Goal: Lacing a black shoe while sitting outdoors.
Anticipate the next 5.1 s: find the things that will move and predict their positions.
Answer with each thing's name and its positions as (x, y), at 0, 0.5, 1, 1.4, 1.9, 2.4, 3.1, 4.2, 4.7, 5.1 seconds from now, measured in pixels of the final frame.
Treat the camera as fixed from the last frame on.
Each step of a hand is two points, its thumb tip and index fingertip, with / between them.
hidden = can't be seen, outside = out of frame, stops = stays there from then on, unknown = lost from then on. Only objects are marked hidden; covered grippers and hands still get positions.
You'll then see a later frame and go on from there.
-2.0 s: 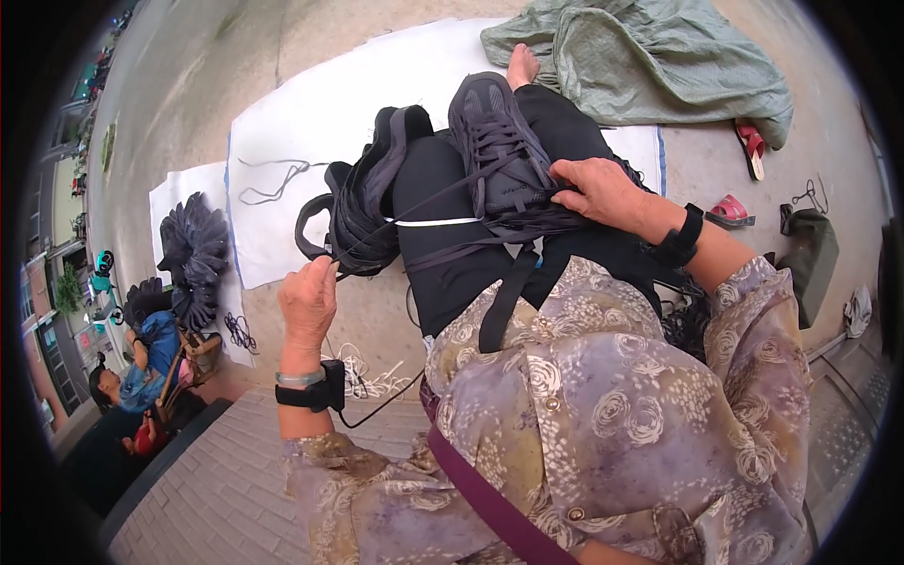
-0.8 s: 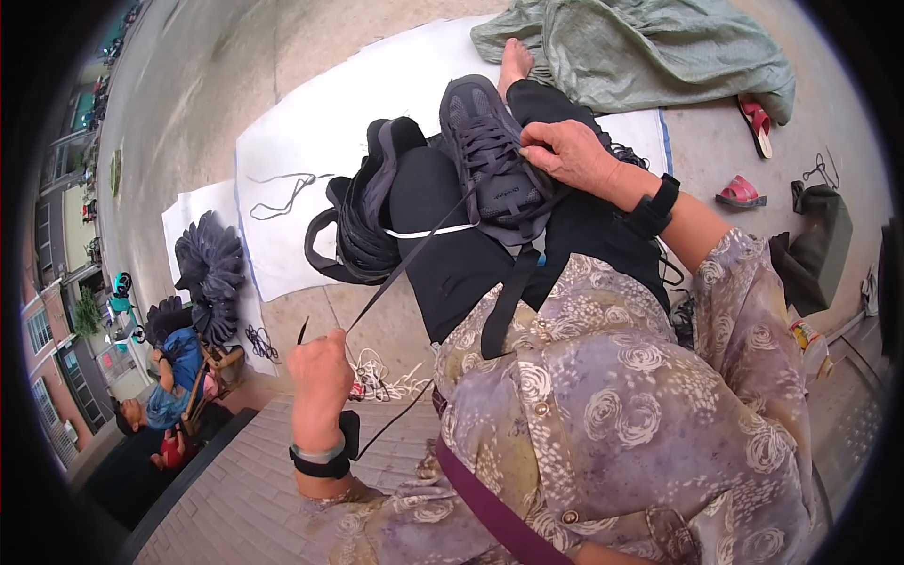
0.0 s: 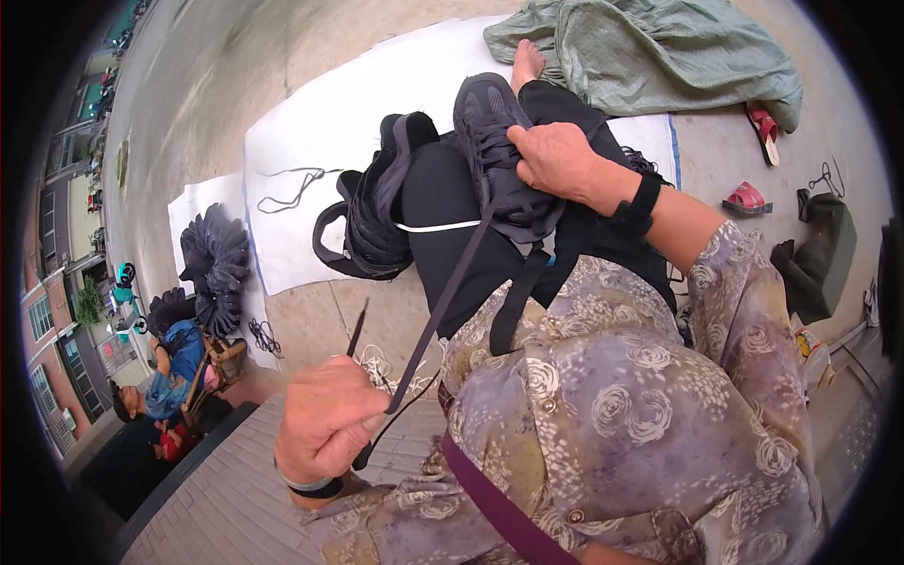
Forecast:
dark flat shoelace: (497, 167) (504, 165) (502, 161) (498, 163) (501, 160) (498, 154) (497, 153) (504, 144) stops
left hand: (386, 417)/(389, 409) (339, 338)/(339, 338) (336, 326)/(334, 327) (277, 335)/(276, 339) (436, 245)/(445, 257) (455, 161)/(460, 170) (457, 180)/(459, 185) (474, 160)/(469, 165) (488, 167)/(481, 174) (485, 165)/(480, 173)
right hand: (526, 159)/(529, 147) (546, 172)/(553, 154) (622, 149)/(618, 146) (754, 106)/(750, 98) (621, 173)/(623, 190) (534, 125)/(539, 145) (529, 142)/(536, 154) (546, 162)/(552, 151) stops

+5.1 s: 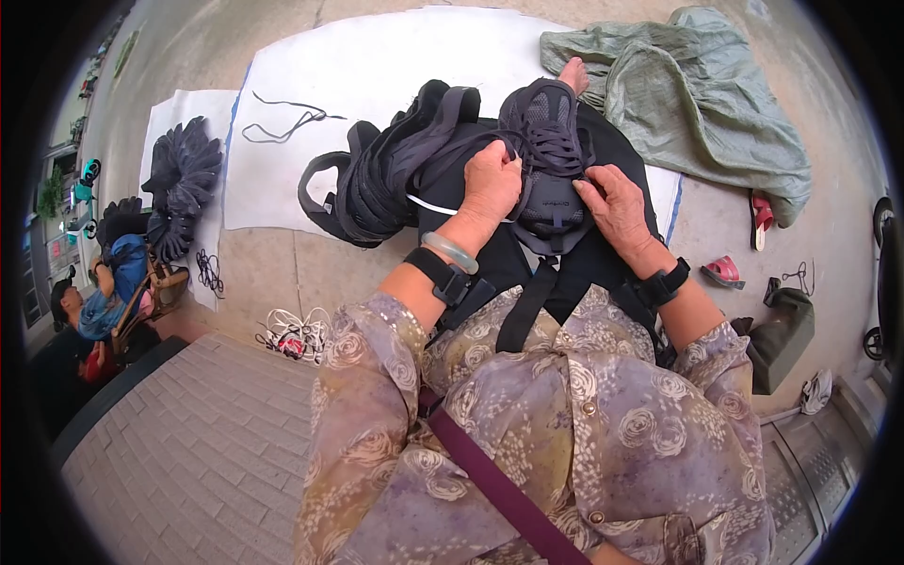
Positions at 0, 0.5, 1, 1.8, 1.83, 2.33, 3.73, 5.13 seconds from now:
left hand: (519, 165)/(511, 170) (516, 159)/(515, 169) (525, 167)/(508, 159) (514, 178)/(514, 168) (514, 178)/(514, 169) (504, 171)/(509, 160) (561, 178)/(553, 177) (499, 156)/(495, 154)
right hand: (579, 185)/(587, 175) (577, 185)/(587, 176) (574, 183)/(590, 179) (526, 179)/(525, 176) (525, 178)/(524, 175) (514, 175)/(515, 169) (575, 188)/(563, 173) (584, 189)/(579, 181)

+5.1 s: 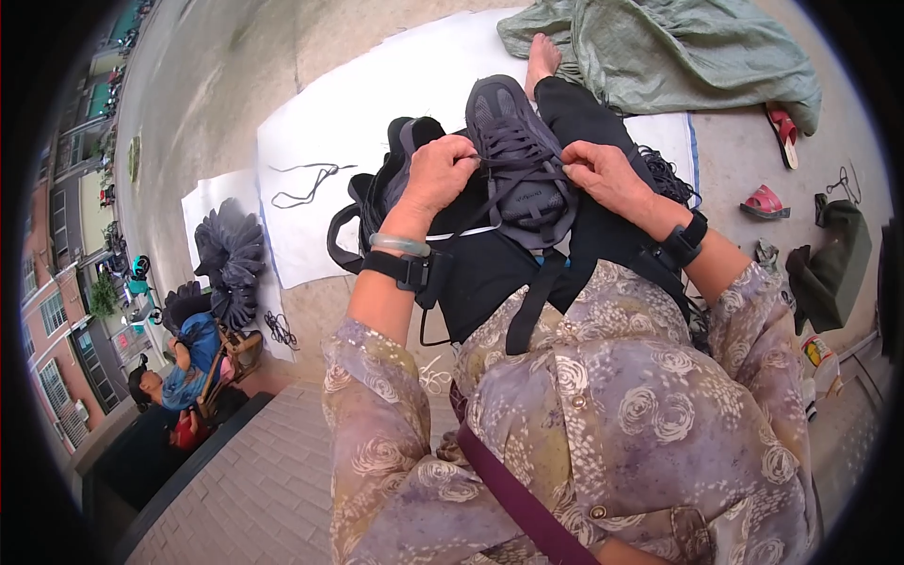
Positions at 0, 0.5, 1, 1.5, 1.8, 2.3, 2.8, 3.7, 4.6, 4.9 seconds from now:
left hand: (477, 167)/(474, 166) (464, 192)/(465, 199) (493, 190)/(483, 181) (481, 226)/(473, 200) (417, 243)/(411, 229) (324, 287)/(318, 279) (386, 284)/(392, 299) (451, 202)/(460, 210) (472, 173)/(477, 176) (479, 176)/(485, 177)
right hand: (568, 169)/(564, 162) (585, 168)/(588, 165) (673, 167)/(681, 173) (706, 188)/(708, 172) (763, 169)/(761, 156) (756, 73)/(757, 69) (611, 151)/(618, 167) (557, 164)/(562, 171) (505, 200)/(523, 206) (518, 198)/(530, 200)

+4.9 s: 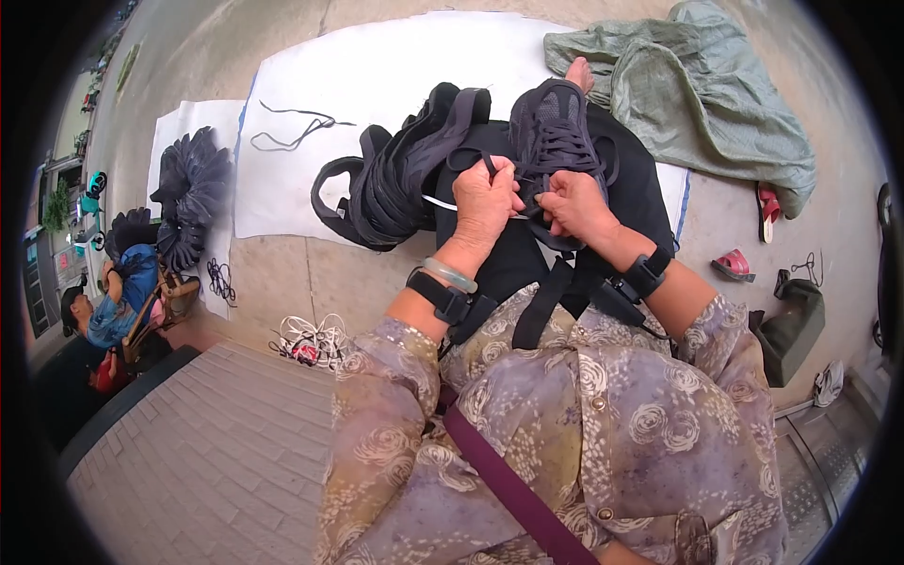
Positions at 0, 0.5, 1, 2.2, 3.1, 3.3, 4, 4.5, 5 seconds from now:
dark flat shoelace: (557, 154) (557, 155) (558, 155) (565, 158) (556, 152) (552, 161) (536, 175) stops
left hand: (513, 166)/(516, 169) (519, 169)/(522, 171) (533, 178)/(533, 181) (526, 189)/(533, 178) (517, 200)/(531, 170) (511, 203)/(525, 176) (498, 215)/(503, 190) stops
right hand: (540, 199)/(550, 204) (540, 200)/(550, 203) (544, 199)/(554, 200) (550, 212)/(559, 217) (571, 194)/(573, 194) (596, 186)/(588, 171) (577, 236)/(566, 214) (582, 237)/(569, 213) (583, 228)/(568, 182)

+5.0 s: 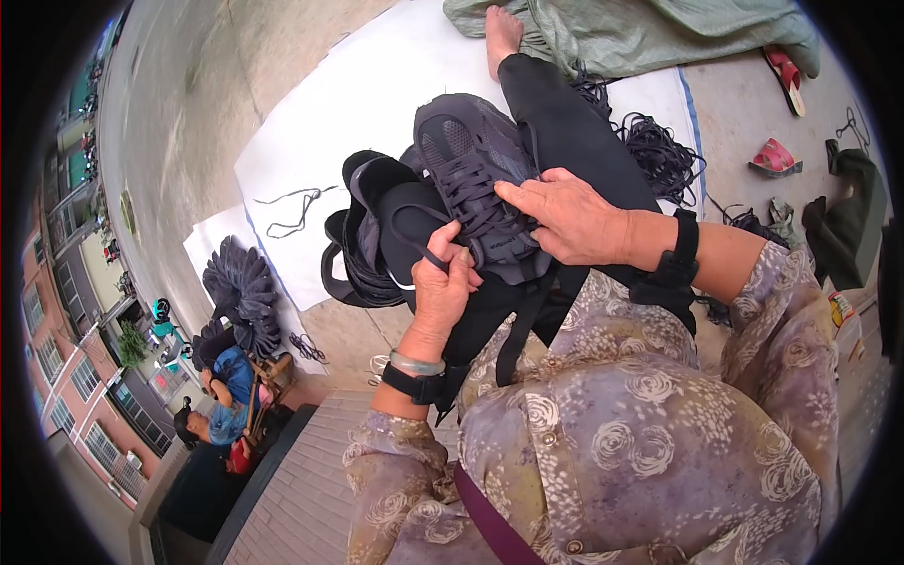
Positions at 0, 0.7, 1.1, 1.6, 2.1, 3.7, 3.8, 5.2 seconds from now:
dark flat shoelace: (475, 196) (478, 190) (489, 182) (491, 179) (490, 170) (479, 184) (479, 181) (498, 172)
left hand: (463, 254)/(459, 225) (468, 248)/(462, 218) (477, 229)/(472, 209) (470, 218)/(471, 219) (466, 326)/(459, 290) (447, 236)/(441, 231) (454, 231)/(443, 228) (497, 260)/(495, 230)
right hand: (545, 231)/(504, 193) (550, 220)/(510, 196) (570, 202)/(543, 178) (587, 201)/(601, 195) (625, 163)/(643, 165) (533, 203)/(547, 199) (532, 203)/(548, 201) (556, 208)/(576, 192)

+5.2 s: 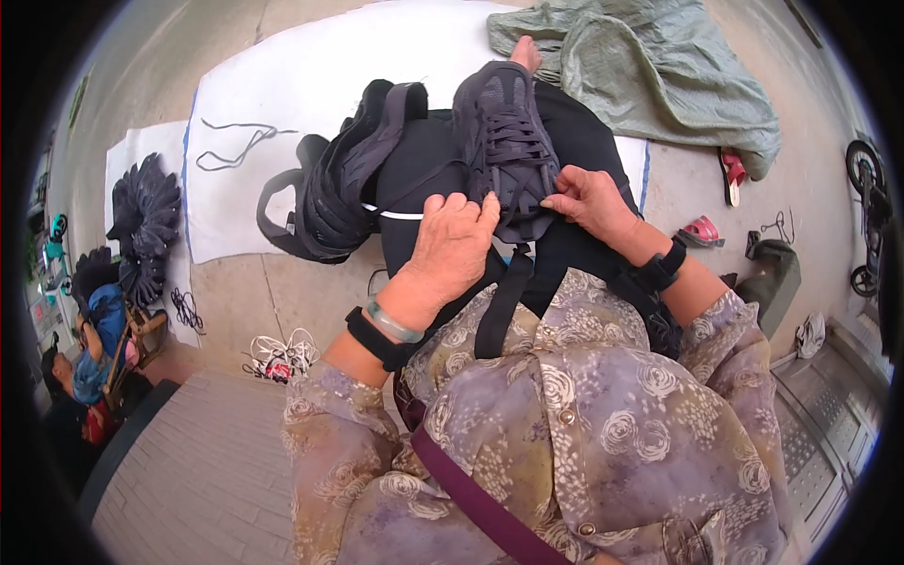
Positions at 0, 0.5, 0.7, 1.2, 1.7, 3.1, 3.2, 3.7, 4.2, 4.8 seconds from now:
left hand: (483, 230)/(494, 200) (470, 241)/(485, 205) (462, 244)/(482, 205) (465, 230)/(478, 202) (497, 230)/(492, 217) (294, 188)/(293, 200) (380, 186)/(388, 202) (450, 168)/(457, 179) (459, 176)/(463, 179) (455, 166)/(455, 171)
right hand: (547, 202)/(567, 195) (525, 200)/(550, 207) (521, 199)/(547, 205) (539, 197)/(555, 207) (576, 197)/(584, 191) (679, 153)/(678, 172) (604, 176)/(602, 189) (552, 151)/(551, 153) (541, 153)/(540, 155) (540, 161)/(549, 155)

